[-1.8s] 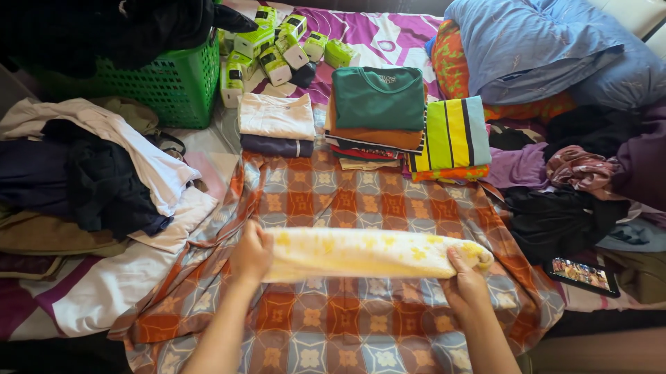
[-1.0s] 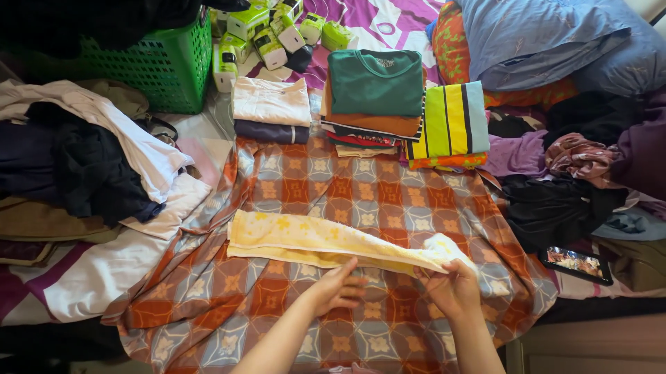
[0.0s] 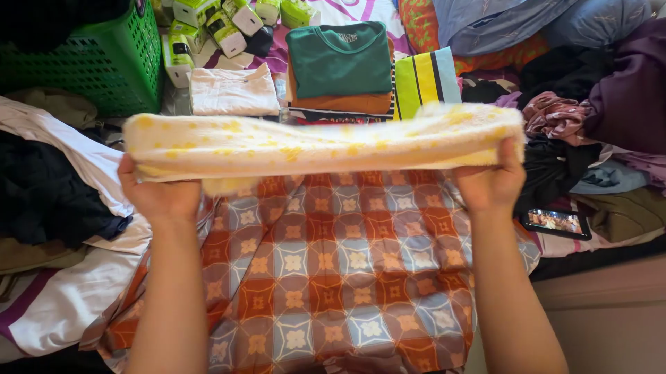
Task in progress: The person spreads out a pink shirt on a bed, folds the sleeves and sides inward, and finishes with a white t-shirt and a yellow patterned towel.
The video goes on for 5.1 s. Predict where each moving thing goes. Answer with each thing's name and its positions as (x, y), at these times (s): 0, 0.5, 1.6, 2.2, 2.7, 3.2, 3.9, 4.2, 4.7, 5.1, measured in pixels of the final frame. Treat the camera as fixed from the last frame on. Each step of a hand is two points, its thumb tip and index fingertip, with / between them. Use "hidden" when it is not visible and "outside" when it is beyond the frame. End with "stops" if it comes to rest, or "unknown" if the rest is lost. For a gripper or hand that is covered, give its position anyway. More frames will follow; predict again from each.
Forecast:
yellow floral towel: (325, 145) (331, 221) (331, 228) (328, 217) (331, 217) (335, 233) (333, 233) (315, 234) (297, 234) (293, 235)
left hand: (128, 159)/(144, 130) (189, 266)/(191, 262) (168, 255)/(175, 249) (216, 235)/(196, 214) (210, 264)/(198, 252) (198, 278)/(192, 270) (210, 275)/(204, 266) (217, 275)/(205, 264) stops
right hand: (510, 143)/(488, 119) (481, 237)/(473, 232) (491, 216)/(483, 213) (435, 203)/(457, 190) (427, 236)/(438, 227) (453, 240)/(457, 236) (440, 240)/(450, 225) (399, 242)/(412, 220) (383, 244)/(388, 229) (385, 223)/(386, 210)

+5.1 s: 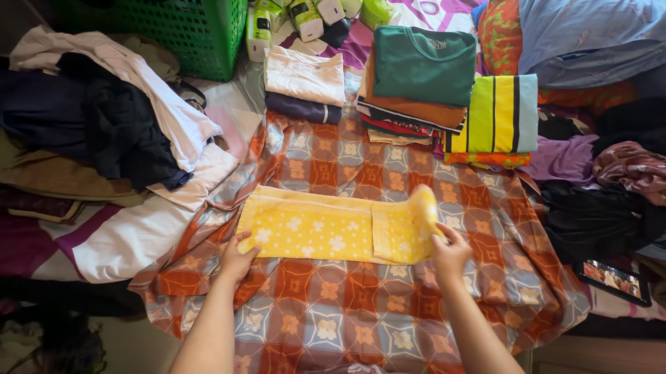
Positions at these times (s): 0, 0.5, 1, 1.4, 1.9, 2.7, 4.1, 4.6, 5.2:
yellow floral towel: (338, 226) (313, 227) (314, 228) (311, 226) (301, 219) (304, 226) (306, 85) stops
left hand: (259, 249)/(249, 235) (260, 248)/(250, 235) (258, 246)/(246, 232) (334, 249)/(316, 229) (269, 229)/(265, 211) (256, 240)/(259, 236) (268, 133)/(250, 115) (261, 191)/(250, 174) (242, 169)/(226, 156)
right hand: (434, 235)/(438, 223) (338, 252)/(338, 236) (361, 258)/(382, 233) (368, 259)/(379, 236) (361, 270)/(375, 238) (348, 251)/(348, 255) (351, 134)/(359, 115) (318, 217)/(323, 193) (320, 226)/(327, 199)

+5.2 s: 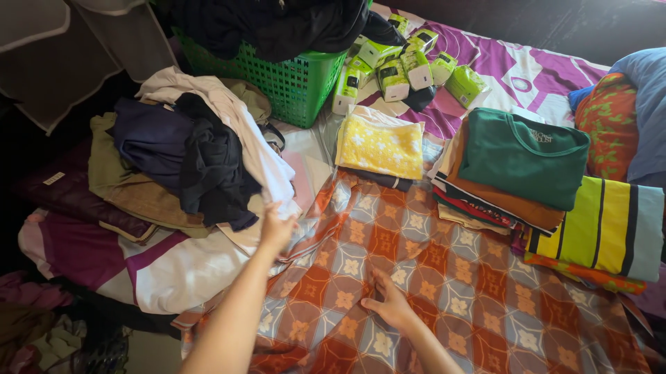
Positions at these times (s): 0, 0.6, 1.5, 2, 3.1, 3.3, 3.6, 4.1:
pale pinkish-white t-shirt: (241, 123) (328, 205) (457, 320) (466, 328) (476, 334) (450, 349) (446, 349) (441, 354)
left hand: (295, 217)/(284, 201) (424, 353)/(427, 323) (365, 280)/(360, 277) (369, 267)/(372, 260) (374, 277)/(375, 262) (390, 312)/(382, 304) (447, 359)/(463, 373) outside/(422, 362)
right hand: (363, 301)/(375, 269) (368, 315)/(387, 280) outside outside outside outside outside outside

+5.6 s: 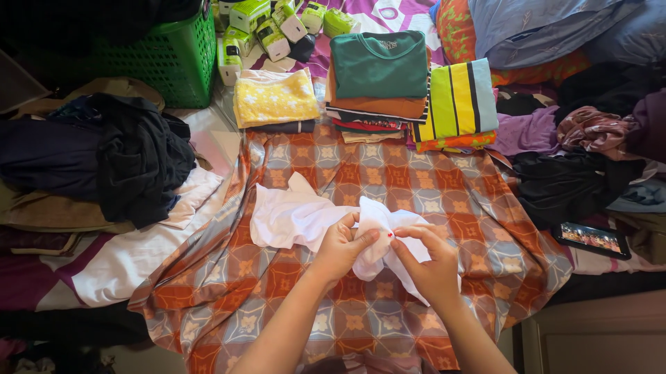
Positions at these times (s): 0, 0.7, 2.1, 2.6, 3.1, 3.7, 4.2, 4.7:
pale pinkish-white t-shirt: (354, 229) (350, 229) stops
left hand: (376, 232)/(376, 219) (377, 237)/(371, 218) (368, 243)/(359, 217) (373, 243)/(364, 213) (367, 236)/(353, 210) (360, 238)/(358, 221) (374, 241)/(377, 246) (377, 243)/(377, 244)
right hand: (394, 243)/(398, 233) (397, 235)/(398, 231) (383, 247)/(386, 238) (375, 247)/(383, 246) (398, 236)/(391, 237) (405, 242)/(396, 239) (382, 245)/(381, 244) (383, 244)/(381, 240)

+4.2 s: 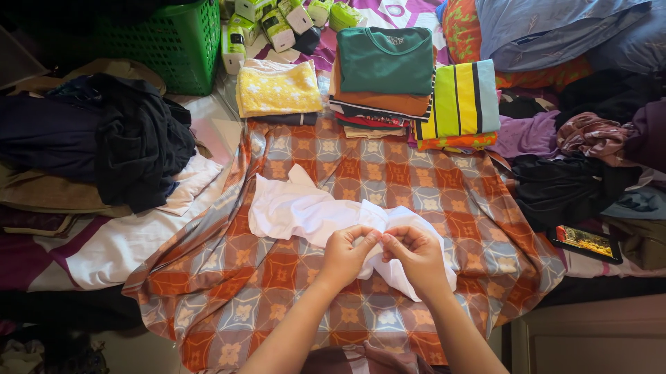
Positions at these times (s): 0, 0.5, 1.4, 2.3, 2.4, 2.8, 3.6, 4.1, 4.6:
pale pinkish-white t-shirt: (349, 221) (348, 220) (356, 229) (355, 226) (355, 227) (361, 222) (370, 200) (347, 263) (400, 128)
left hand: (378, 233)/(380, 239) (381, 236)/(381, 237) (357, 228)/(356, 218) (385, 260)/(379, 205) (391, 265)/(403, 229) (367, 231)/(366, 217) (244, 180)/(237, 174) (243, 276)/(246, 259) (213, 125)/(214, 113)
right hand: (386, 239)/(384, 237) (387, 237)/(385, 233) (433, 252)/(435, 244) (384, 245)/(376, 254) (375, 247)/(370, 261) (395, 242)/(394, 217) (448, 224)/(456, 202) (472, 297)/(471, 285) (540, 157)/(541, 137)

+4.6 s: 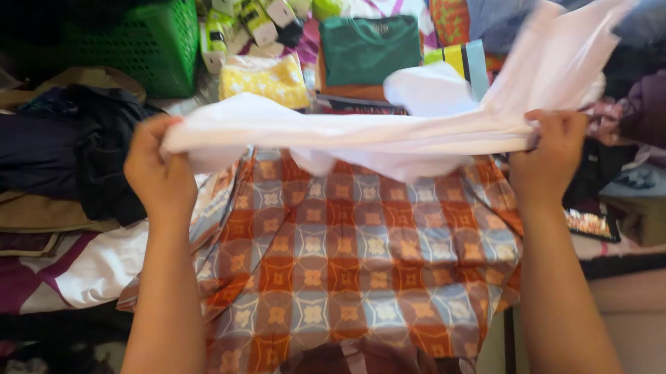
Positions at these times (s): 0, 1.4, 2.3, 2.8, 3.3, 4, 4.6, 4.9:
pale pinkish-white t-shirt: (380, 130) (351, 199) (356, 198) (358, 206) (361, 84) (338, 209) (323, 180) (322, 180)
left hand: (180, 140)/(179, 128) (261, 281)/(261, 273) (254, 252)/(254, 247) (239, 264)/(238, 260) (172, 98)/(166, 91) (212, 294)/(210, 283) (220, 244)/(196, 231) (215, 243)/(199, 231)
right hand: (528, 151)/(528, 130) (480, 254)/(487, 257) (418, 238)/(416, 218) (441, 261)/(443, 249) (596, 85)/(602, 78) (498, 270)/(492, 259) (447, 211)/(462, 190) (433, 215)/(433, 205)

